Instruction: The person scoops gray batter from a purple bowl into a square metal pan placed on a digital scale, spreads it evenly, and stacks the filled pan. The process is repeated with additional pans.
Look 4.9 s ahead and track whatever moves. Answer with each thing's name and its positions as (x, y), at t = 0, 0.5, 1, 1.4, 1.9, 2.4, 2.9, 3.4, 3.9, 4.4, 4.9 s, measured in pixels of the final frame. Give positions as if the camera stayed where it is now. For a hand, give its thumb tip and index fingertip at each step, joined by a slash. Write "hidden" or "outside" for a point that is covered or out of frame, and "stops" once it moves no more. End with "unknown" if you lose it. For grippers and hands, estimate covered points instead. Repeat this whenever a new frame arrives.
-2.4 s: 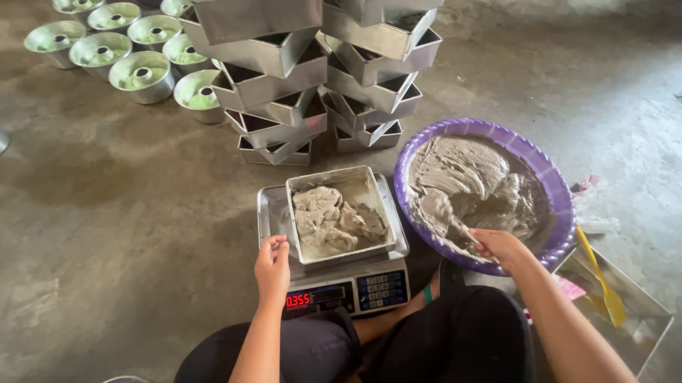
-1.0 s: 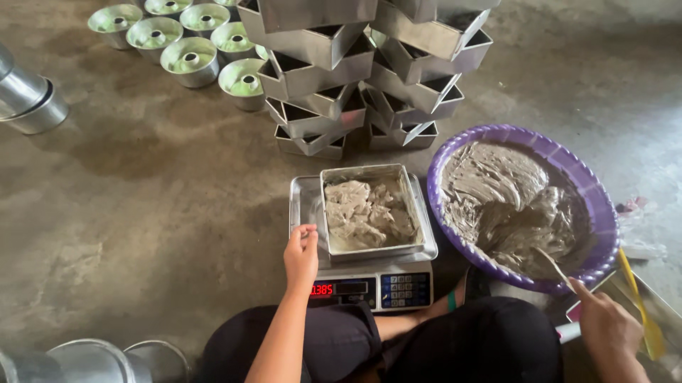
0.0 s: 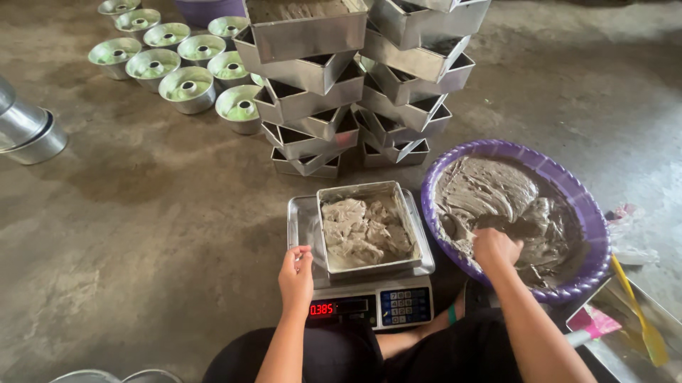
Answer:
white plastic spoon: (469, 230) (418, 194) (516, 174) (551, 273) (538, 272) (472, 213) (380, 241) (373, 253) (372, 247) (372, 248) (413, 222)
right hand: (479, 235)/(476, 230) (436, 216)/(433, 210) (515, 217)/(519, 200) (574, 309)/(566, 282) (559, 287)/(551, 270) (473, 226)/(479, 213) (398, 246)/(397, 247) (389, 252)/(386, 247) (385, 252)/(381, 247) (387, 253)/(380, 243) (431, 227)/(427, 221)

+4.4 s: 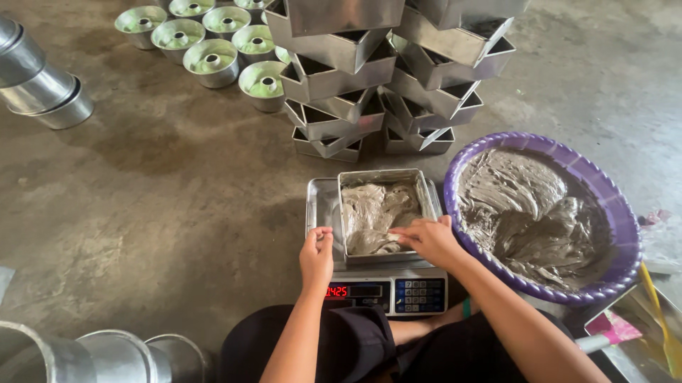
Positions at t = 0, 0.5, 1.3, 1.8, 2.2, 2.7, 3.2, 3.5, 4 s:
white plastic spoon: (386, 235) (429, 212) (429, 224) (429, 242) (372, 202) (406, 221) (412, 206) (408, 199) (385, 238)
right hand: (402, 241)/(395, 231) (448, 219)/(444, 212) (444, 234)/(444, 230) (445, 242)/(445, 240) (387, 216)/(384, 202) (420, 232)/(417, 219) (423, 210)/(423, 202) (417, 207)/(418, 200) (406, 241)/(396, 228)

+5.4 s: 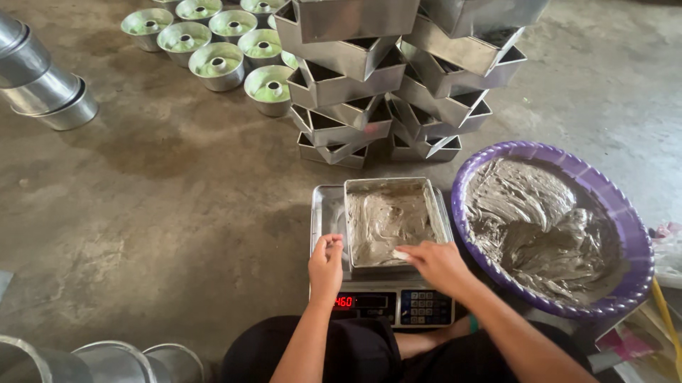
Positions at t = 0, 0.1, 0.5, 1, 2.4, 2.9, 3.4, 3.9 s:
white plastic spoon: (394, 253) (403, 252) (388, 224) (410, 250) (414, 215) (417, 206) (443, 247) (419, 207)
right hand: (410, 257)/(402, 246) (426, 256)/(416, 243) (409, 228)/(399, 216) (434, 249)/(424, 239) (427, 225)/(423, 217) (432, 215)/(428, 205) (462, 251)/(456, 241) (430, 214)/(430, 207)

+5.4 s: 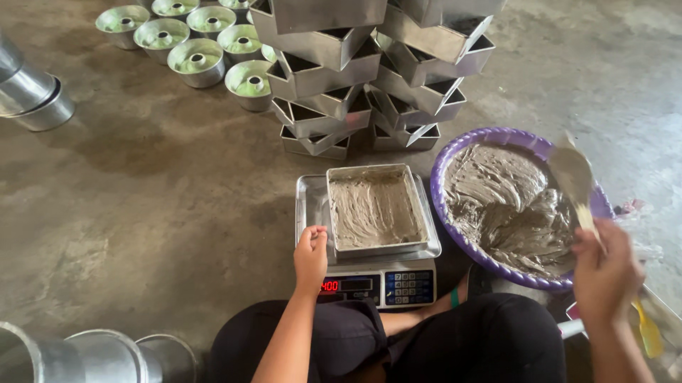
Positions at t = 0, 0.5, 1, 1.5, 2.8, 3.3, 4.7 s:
white plastic spoon: (579, 197) (537, 263) (533, 264) (481, 197) (457, 194) (456, 195) (437, 191)
square metal pan with batter: (376, 211) (376, 211) (376, 211) (371, 210) outside outside (366, 52)
left hand: (323, 233)/(324, 230) (322, 233)/(322, 231) (324, 236)/(323, 233) (330, 225)/(322, 222) outside outside (124, 206)/(122, 209)
right hand: (580, 236)/(586, 228) (571, 285)/(554, 262) (554, 279)/(541, 258) (482, 208)/(476, 206) (461, 210)/(454, 203) (462, 216)/(453, 207) (439, 220)/(435, 207)

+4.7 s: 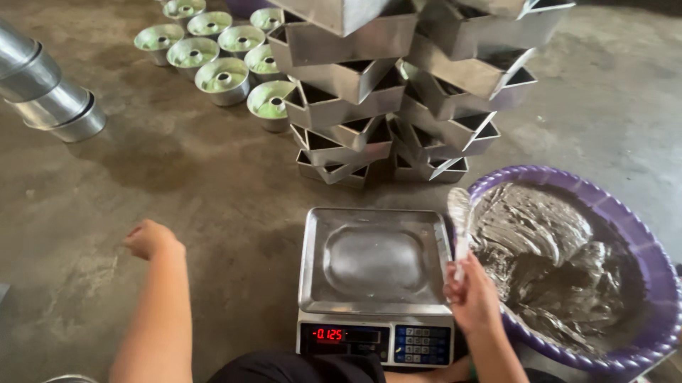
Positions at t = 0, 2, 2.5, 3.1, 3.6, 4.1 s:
white plastic spoon: (460, 229) (307, 231) (313, 240) (329, 236) (385, 232) (429, 252)
stack of empty square metal pans: hidden hidden hidden (34, 275) (68, 234) (70, 162)
right hand: (461, 262)/(458, 245) (318, 264)/(314, 248) (326, 273)/(322, 257) (341, 269)/(335, 251) (392, 266)/(386, 249) (433, 278)/(428, 264)

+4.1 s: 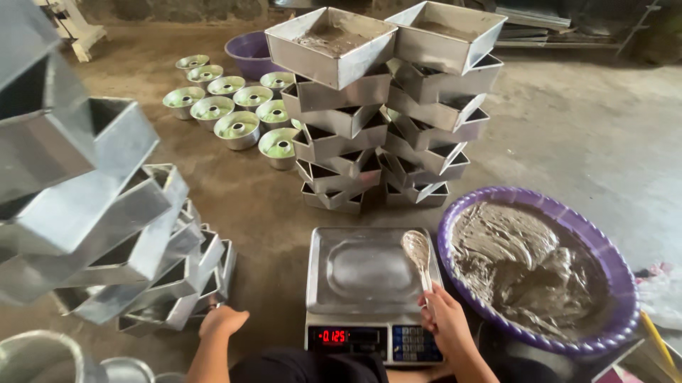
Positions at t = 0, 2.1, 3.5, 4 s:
white plastic spoon: (423, 270) (410, 256) (489, 263) (488, 265)
stack of empty square metal pans: (101, 202) (138, 227) stops
left hand: (252, 308)/(232, 312) (35, 50)/(32, 52) (334, 271)/(331, 272) (411, 351)/(409, 332)
right hand: (428, 294)/(423, 282) (409, 265)/(398, 264) (485, 286)/(477, 282) (486, 289)/(478, 286)

